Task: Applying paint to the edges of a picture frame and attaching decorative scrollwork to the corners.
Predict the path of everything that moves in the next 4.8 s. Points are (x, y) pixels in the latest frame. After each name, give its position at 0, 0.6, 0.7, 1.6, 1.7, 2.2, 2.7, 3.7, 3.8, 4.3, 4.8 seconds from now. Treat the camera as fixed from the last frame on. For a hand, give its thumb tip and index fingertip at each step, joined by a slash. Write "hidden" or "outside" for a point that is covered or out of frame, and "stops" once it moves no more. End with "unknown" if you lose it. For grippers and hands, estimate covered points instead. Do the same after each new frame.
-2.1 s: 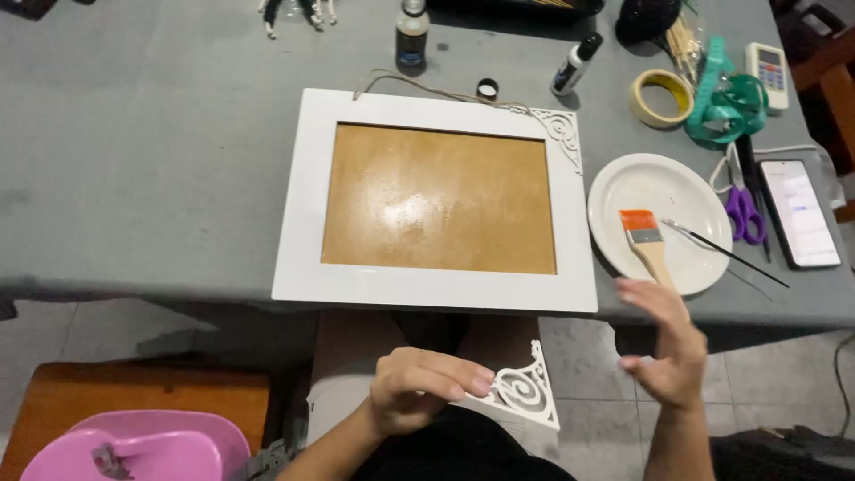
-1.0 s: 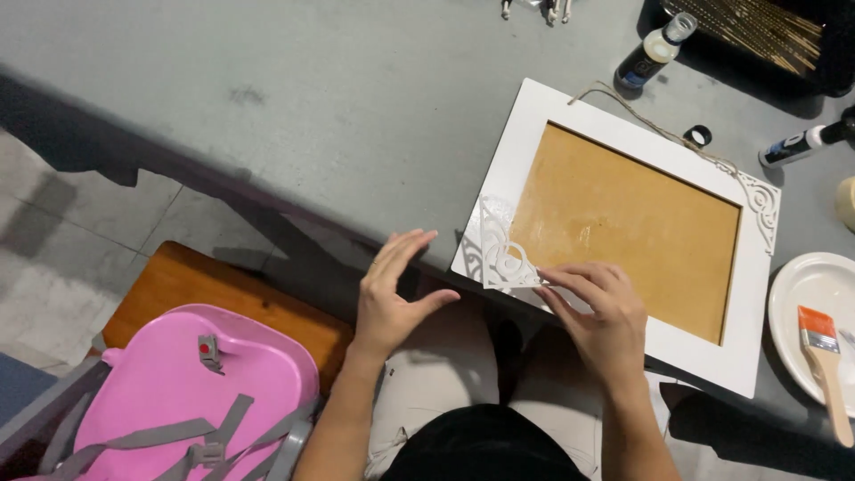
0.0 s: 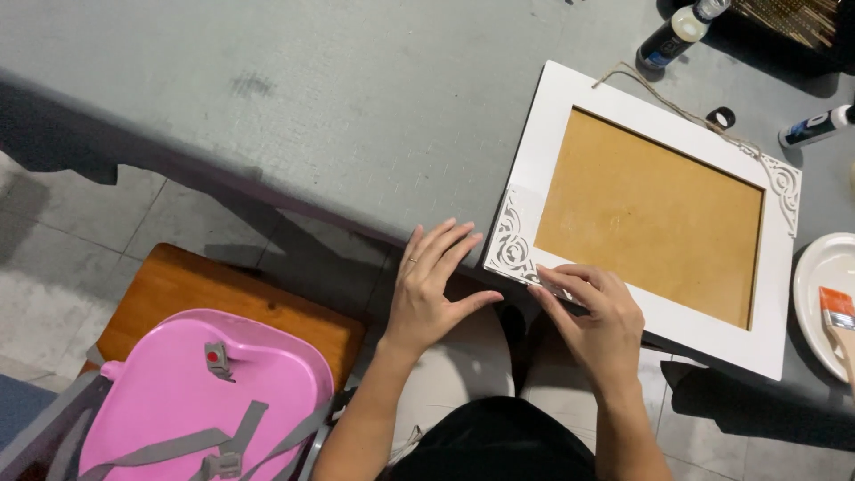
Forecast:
left hand: (504, 296)/(479, 236) (501, 292)/(492, 247) (501, 291)/(493, 248) (494, 272)/(496, 246) (494, 271)/(494, 245) (490, 269)/(488, 250) (490, 269)/(489, 257) (490, 265)/(488, 260) (491, 266)/(489, 260) (492, 267)/(490, 264) (517, 271)/(512, 224)
right hand: (534, 289)/(538, 275) (533, 287)/(538, 273) (534, 287)/(538, 273) (545, 284)/(550, 267) (550, 285)/(553, 270) stops

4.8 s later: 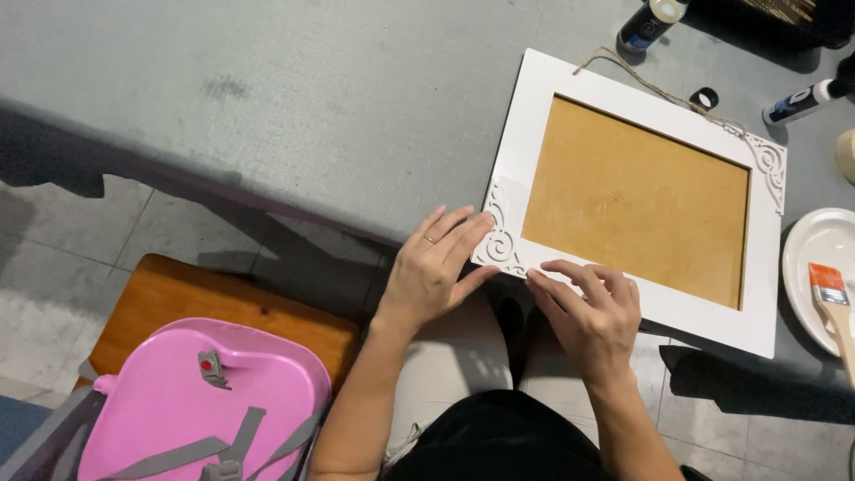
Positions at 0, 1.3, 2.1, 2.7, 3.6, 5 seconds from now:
right hand: (540, 277)/(534, 275) (552, 288)/(551, 289) (551, 292)/(551, 293) (548, 284)/(548, 288) (536, 289)/(524, 234) (534, 296)/(518, 235)

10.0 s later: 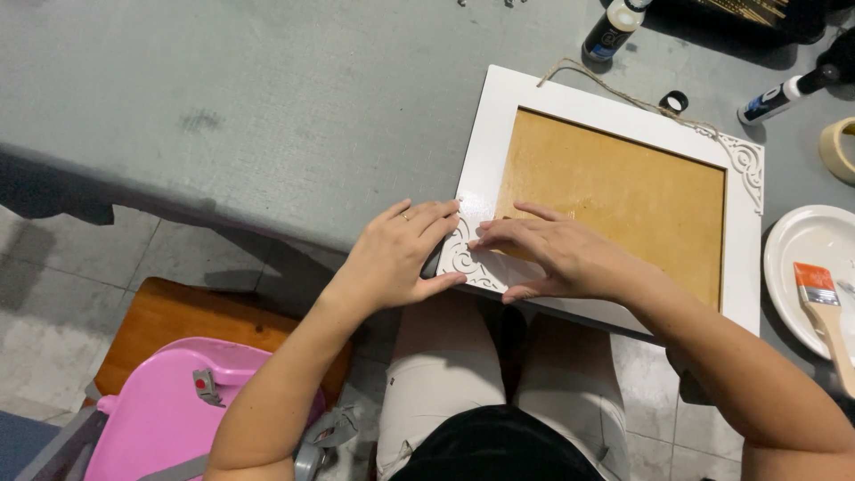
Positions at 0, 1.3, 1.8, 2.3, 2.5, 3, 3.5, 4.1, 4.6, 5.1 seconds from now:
left hand: (464, 280)/(454, 226) (455, 272)/(457, 221) (454, 273)/(456, 222) (453, 272)/(455, 223) (453, 273)/(449, 227) (455, 273)/(455, 201) (456, 273)/(453, 191) stops

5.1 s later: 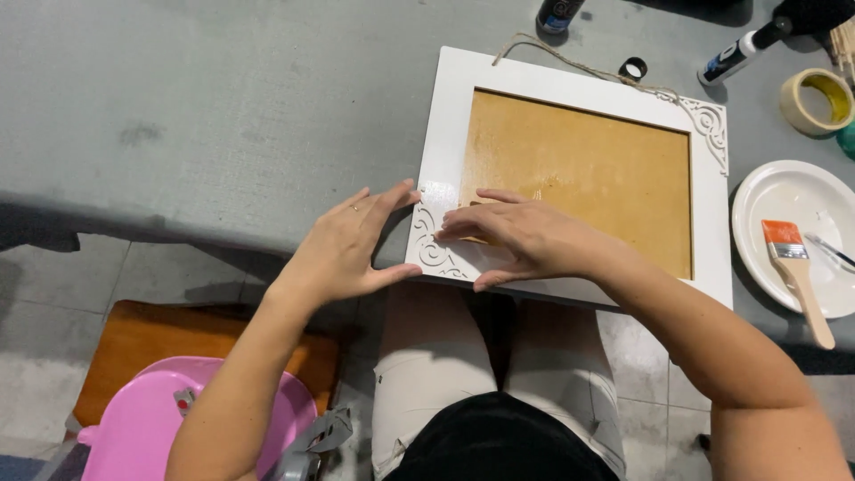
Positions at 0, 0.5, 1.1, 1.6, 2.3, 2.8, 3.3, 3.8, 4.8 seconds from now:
thin black paintbrush: (832, 250) (832, 250) (832, 250) (832, 250) outside outside outside outside outside
left hand: (420, 273)/(411, 182) (445, 277)/(409, 178) stops
right hand: (472, 293)/(447, 227) (471, 295)/(446, 227) (473, 296)/(446, 222) (605, 278)/(630, 273) outside outside outside outside (647, 253)/(632, 254)

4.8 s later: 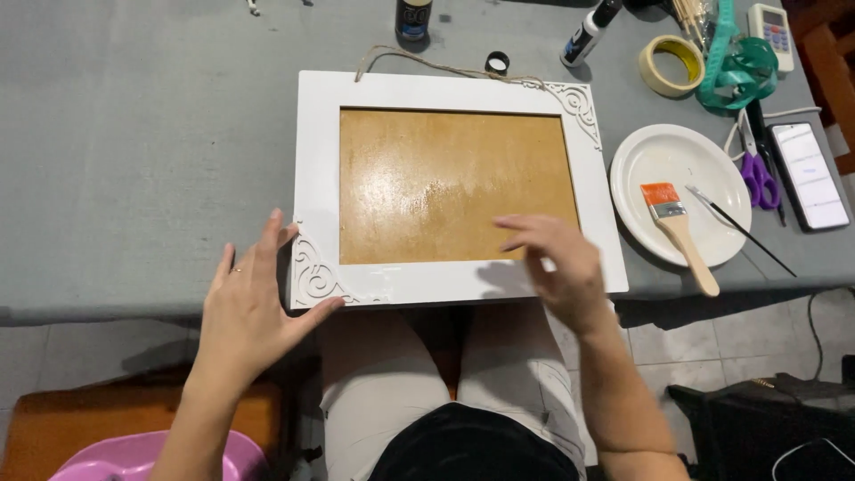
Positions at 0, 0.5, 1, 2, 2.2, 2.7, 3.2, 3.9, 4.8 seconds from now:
left hand: (339, 306)/(273, 211) (341, 304)/(269, 215) (337, 299)/(275, 214) (329, 304)/(285, 218) (329, 303)/(283, 217) (331, 301)/(285, 215) (330, 301)/(288, 216) (331, 302)/(282, 214) (311, 303)/(271, 220)
right hand: (522, 241)/(505, 247) (337, 304)/(326, 267) (337, 304)/(328, 261) (339, 301)/(327, 268) (343, 305)/(328, 269) (386, 304)/(387, 301) (383, 299)/(393, 304) (385, 305)/(382, 307) (698, 287)/(694, 255)

